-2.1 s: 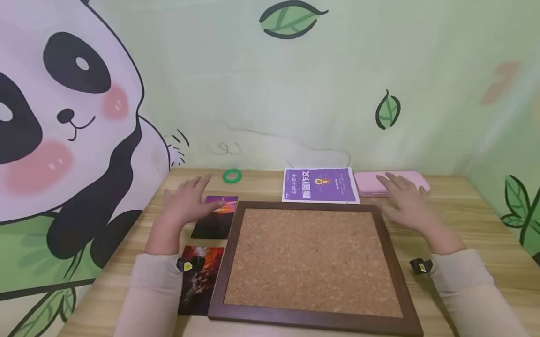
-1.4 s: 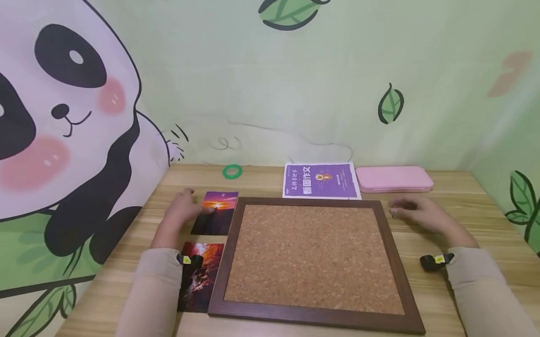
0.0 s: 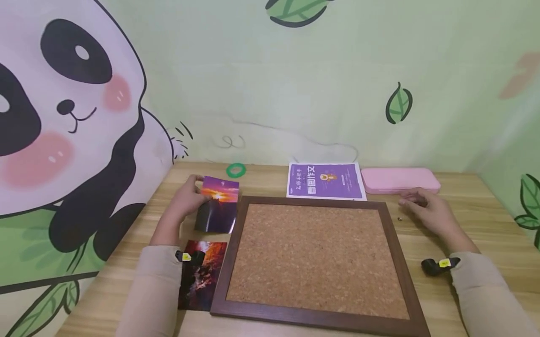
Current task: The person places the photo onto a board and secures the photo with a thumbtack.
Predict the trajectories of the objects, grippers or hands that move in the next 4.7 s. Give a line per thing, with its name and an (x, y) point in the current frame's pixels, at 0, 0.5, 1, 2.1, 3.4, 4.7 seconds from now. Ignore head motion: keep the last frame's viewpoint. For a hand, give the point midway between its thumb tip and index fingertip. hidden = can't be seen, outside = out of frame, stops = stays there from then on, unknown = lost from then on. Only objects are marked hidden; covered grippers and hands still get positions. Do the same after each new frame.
purple sunset photo: (218, 205) (250, 205) (270, 225) (270, 236) stops
small metal thumbtack: (400, 201) (403, 198) (402, 194) (271, 209) stops
left hand: (209, 186) (237, 185) (258, 206) (260, 216) stops
right hand: (388, 197) (392, 196) (388, 190) (266, 207) stops

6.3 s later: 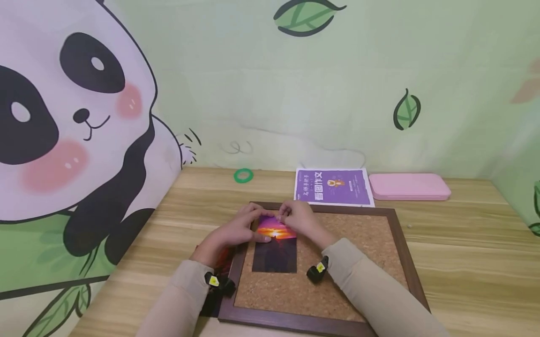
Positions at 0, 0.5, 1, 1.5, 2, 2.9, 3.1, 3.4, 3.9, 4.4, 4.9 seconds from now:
red autumn forest photo: (215, 292) (215, 292) (215, 292) (215, 292) (215, 292) (215, 292) (215, 292) (208, 281) (217, 255) stops
left hand: (269, 222) (269, 223) (269, 223) (269, 223) (269, 223) (231, 223) (221, 232) (220, 233) (222, 219) (218, 217) (209, 227)

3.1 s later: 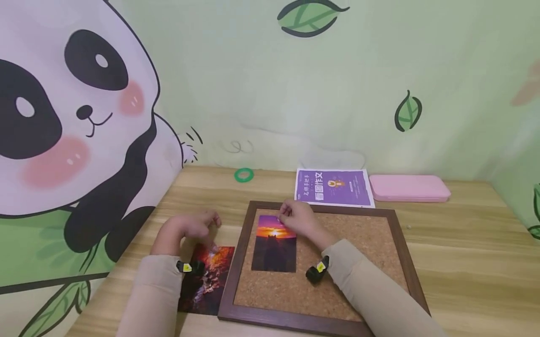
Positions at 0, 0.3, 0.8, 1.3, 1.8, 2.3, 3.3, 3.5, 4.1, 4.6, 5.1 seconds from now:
red autumn forest photo: (208, 280) (210, 277) (218, 252) (221, 248) (219, 252) (219, 253) (217, 244) (218, 231) (300, 237) (335, 246) (335, 246)
left hand: (221, 231) (220, 232) (222, 218) (219, 216) (210, 226) (215, 222) (210, 213) (209, 203) (271, 204) (308, 215) (307, 217)
right hand: (276, 212) (276, 212) (276, 212) (276, 213) (276, 212) (279, 205) (314, 218) (347, 212) (399, 220) stops

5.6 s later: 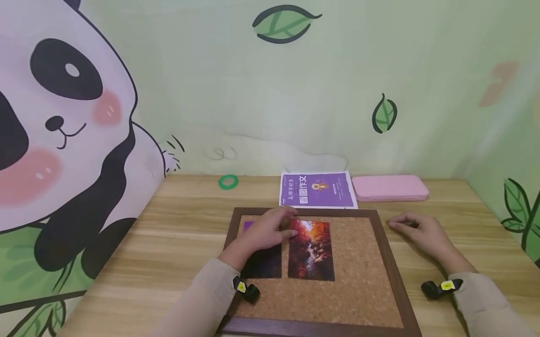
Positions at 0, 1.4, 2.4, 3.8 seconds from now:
small metal thumbtack: (389, 224) (389, 225) (302, 224) (308, 224)
right hand: (377, 218) (376, 219) (297, 217) (302, 219)

